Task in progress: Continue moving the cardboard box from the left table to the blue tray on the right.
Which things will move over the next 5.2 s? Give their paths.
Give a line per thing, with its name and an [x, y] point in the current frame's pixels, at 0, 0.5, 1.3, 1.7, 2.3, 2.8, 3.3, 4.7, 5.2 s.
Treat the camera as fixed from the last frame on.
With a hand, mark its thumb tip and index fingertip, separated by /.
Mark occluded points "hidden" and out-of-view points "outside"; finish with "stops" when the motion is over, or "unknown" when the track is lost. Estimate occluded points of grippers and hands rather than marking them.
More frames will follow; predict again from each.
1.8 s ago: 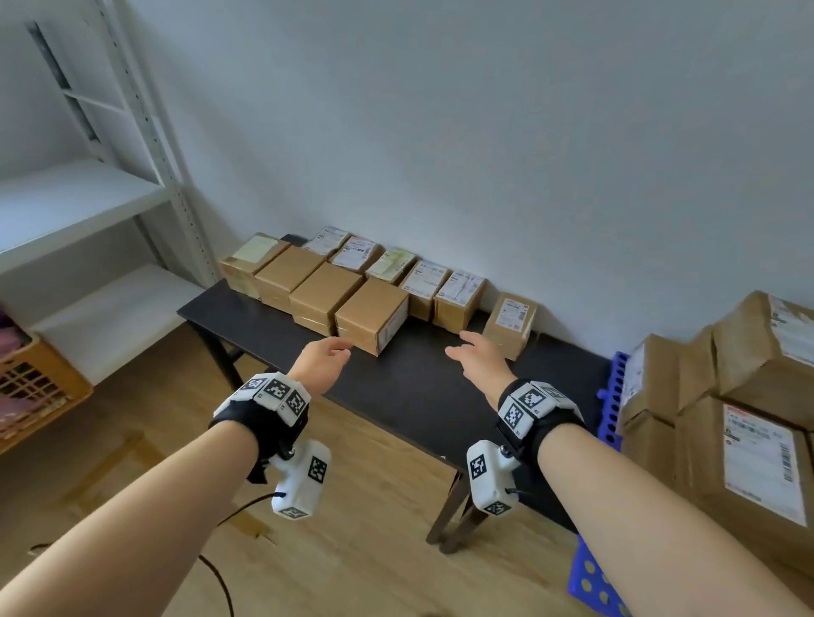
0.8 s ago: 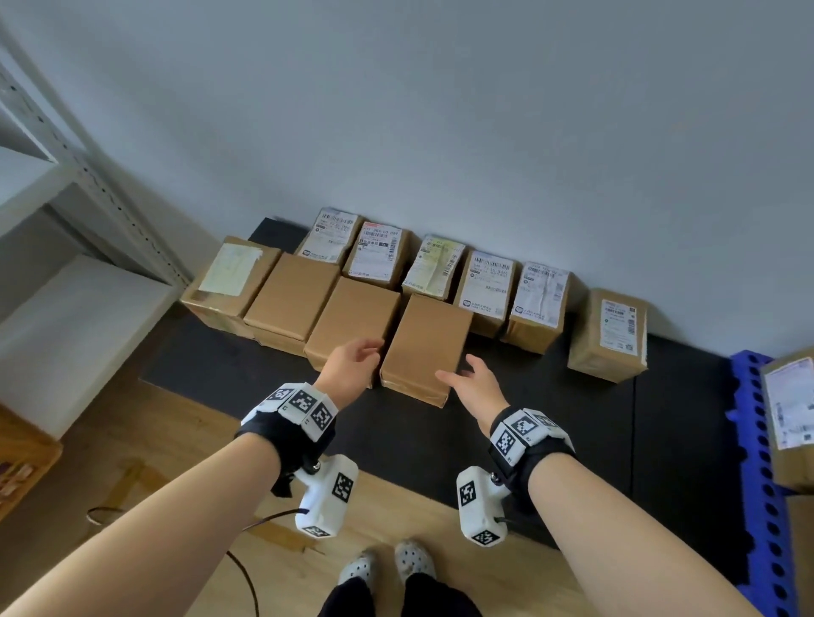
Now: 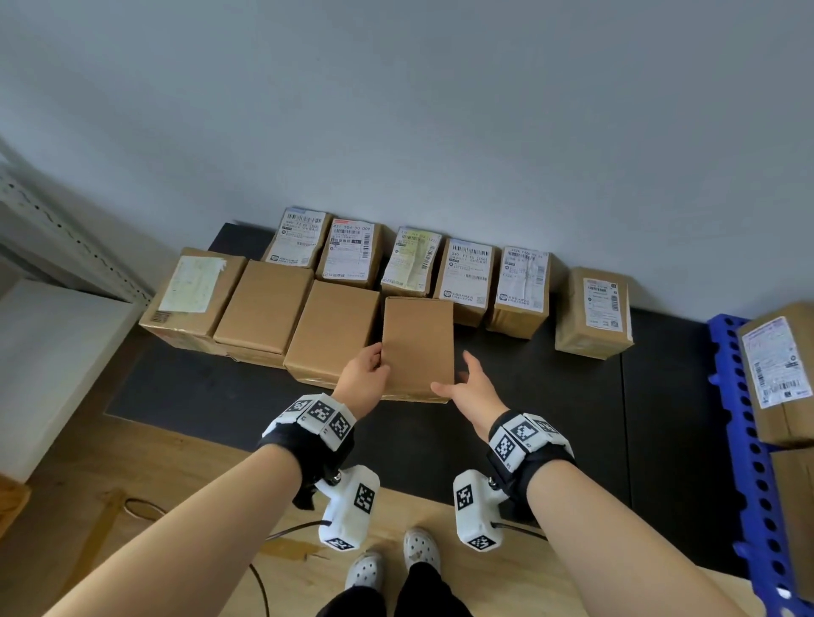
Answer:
plain-topped brown cardboard box: [417, 347] [417, 350] [479, 392] [744, 542] outside outside outside outside outside
left hand: [385, 367]/[379, 342] [384, 374]/[376, 350] [456, 438]/[435, 383] outside/[667, 496] outside outside outside outside outside
right hand: [431, 385]/[465, 351] [443, 386]/[451, 338] [501, 452]/[525, 385] outside outside outside outside outside outside

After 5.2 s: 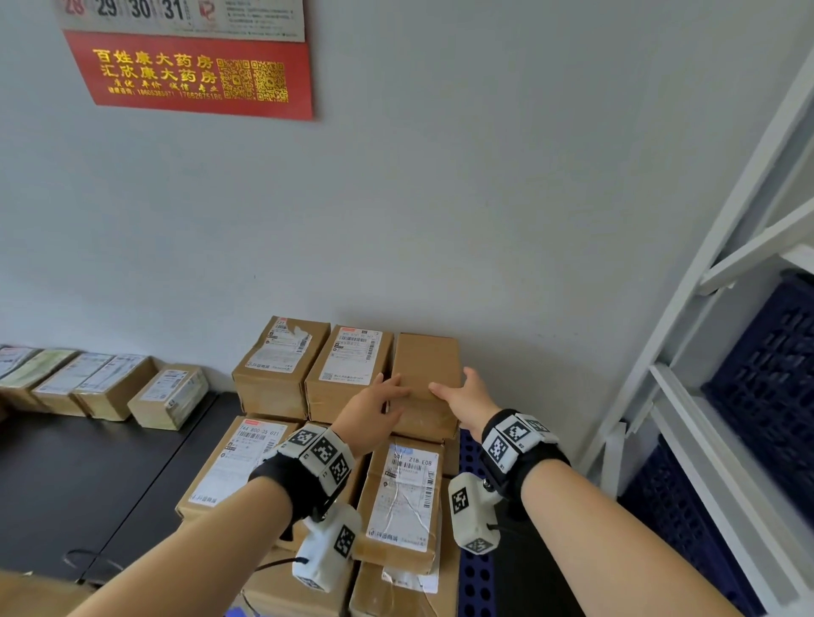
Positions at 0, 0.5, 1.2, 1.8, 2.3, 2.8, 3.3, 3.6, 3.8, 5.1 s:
left hand: [399, 405]/[412, 381] [388, 402]/[406, 376] [207, 393]/[216, 367] outside outside outside outside outside outside outside
right hand: [428, 383]/[450, 371] [426, 377]/[443, 367] [279, 364]/[303, 337] outside/[27, 427] outside outside outside outside outside outside

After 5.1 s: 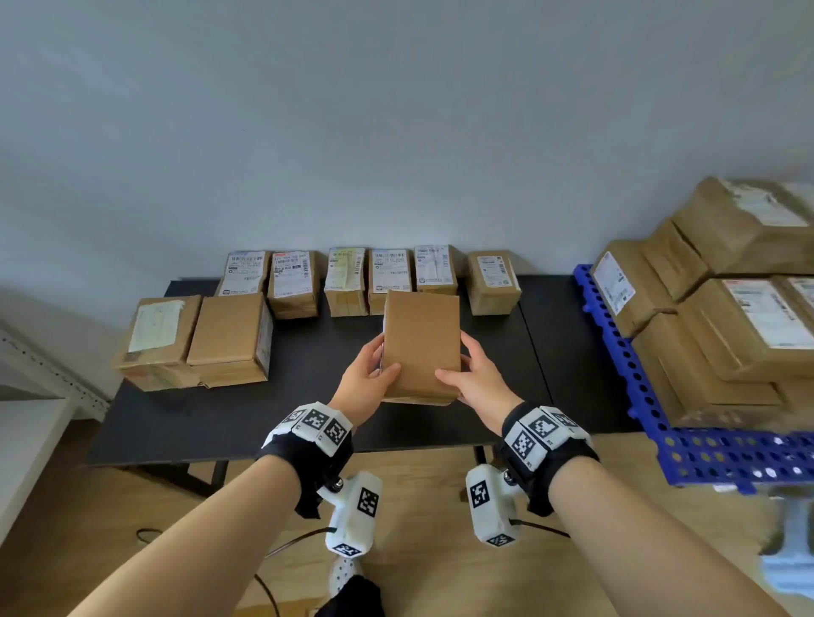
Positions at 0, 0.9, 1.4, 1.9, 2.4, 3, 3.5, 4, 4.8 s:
plain-topped brown cardboard box: [421, 346] outside outside outside outside outside outside outside hidden
left hand: [399, 365]/[387, 332] [794, 403]/[761, 339] outside outside outside outside outside outside [517, 476]/[463, 449]
right hand: [433, 370]/[454, 328] outside outside outside outside outside outside outside [573, 397]/[542, 357]

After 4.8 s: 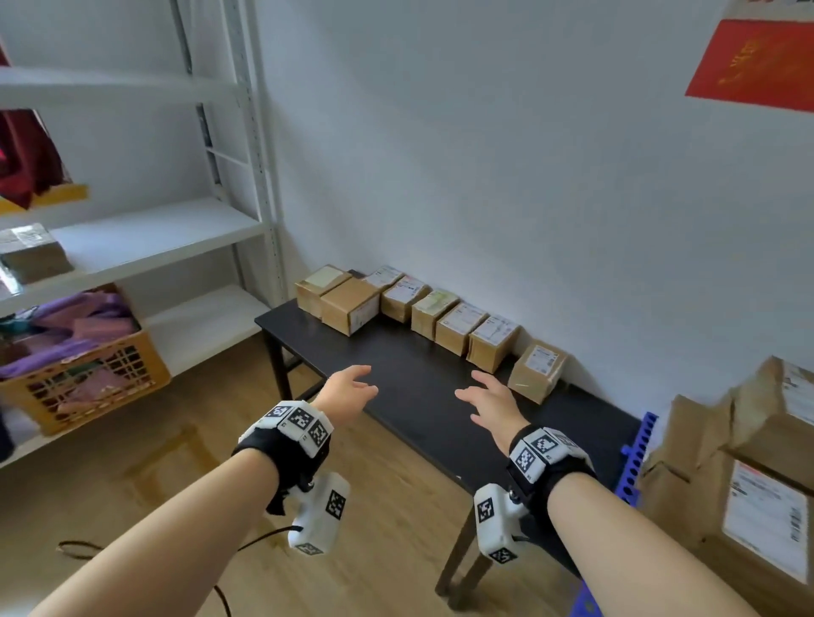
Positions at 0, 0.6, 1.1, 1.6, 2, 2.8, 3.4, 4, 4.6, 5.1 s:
plain-topped brown cardboard box: [350, 305] [350, 305] [350, 305] [350, 305] [351, 303] [349, 316] [347, 320] [354, 317] [423, 374] [600, 525]
left hand: [376, 384]/[369, 364] [314, 325]/[314, 317] [298, 305]/[302, 301] [309, 297]/[316, 298] [312, 299]/[320, 299] [323, 304]/[325, 307] [333, 312]/[331, 306] [336, 309]/[345, 299] [392, 359]/[424, 342] [547, 495]/[587, 459]
right hand: [456, 393]/[468, 374] [367, 330]/[379, 325] [347, 312]/[363, 314] [348, 303]/[371, 310] [346, 302]/[373, 307] [344, 318]/[374, 314] [341, 322]/[369, 316] [343, 323]/[377, 318] [398, 382]/[451, 391] [573, 566]/[671, 583]

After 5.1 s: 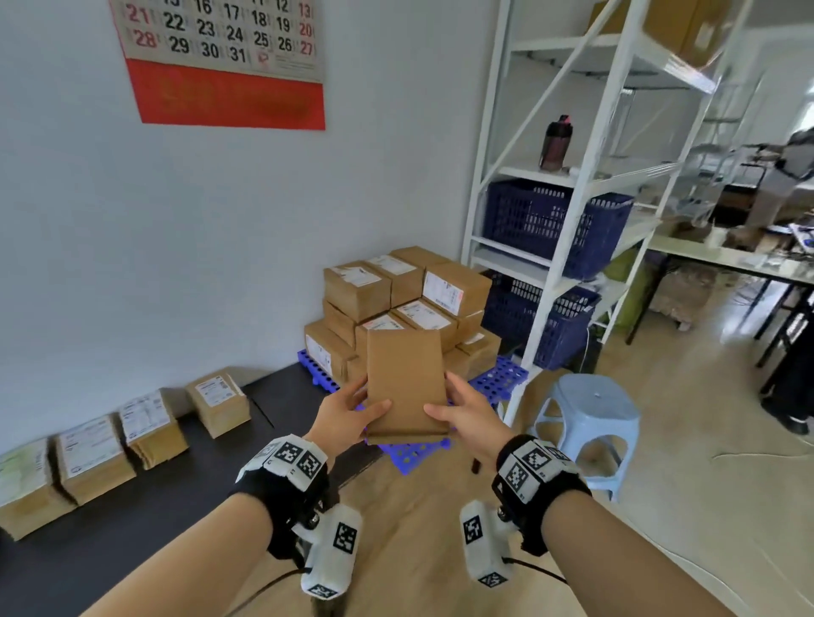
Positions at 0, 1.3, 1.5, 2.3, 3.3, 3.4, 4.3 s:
plain-topped brown cardboard box: [406, 384] [422, 302] [420, 303] [429, 296] stops
left hand: [390, 398]/[370, 370] [416, 301]/[407, 298] [417, 302]/[409, 301] [446, 299]/[412, 297] [407, 318]/[403, 320] [397, 342]/[406, 337] outside
right hand: [424, 406]/[436, 369] [442, 299]/[437, 285] [435, 298]/[432, 286] [449, 284]/[442, 274] [421, 301]/[404, 297] [411, 319]/[394, 317] [103, 613]/[92, 593]

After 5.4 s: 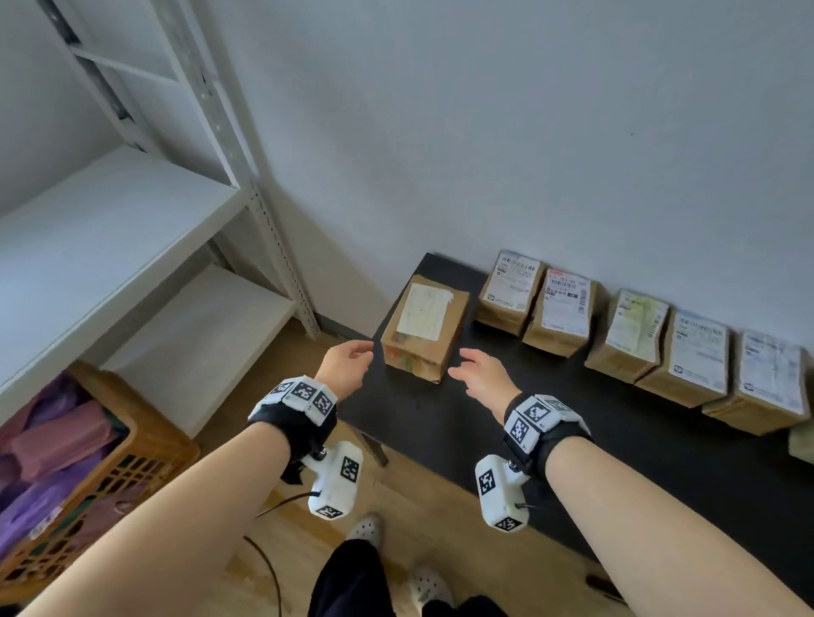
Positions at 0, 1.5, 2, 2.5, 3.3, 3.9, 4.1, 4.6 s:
cardboard box with pale yellow label: [425, 327] [539, 370] outside outside outside outside outside outside
left hand: [368, 352]/[371, 342] [499, 382]/[506, 343] outside/[809, 539] outside outside outside outside outside
right hand: [450, 369]/[460, 350] [539, 422]/[582, 381] outside outside unknown

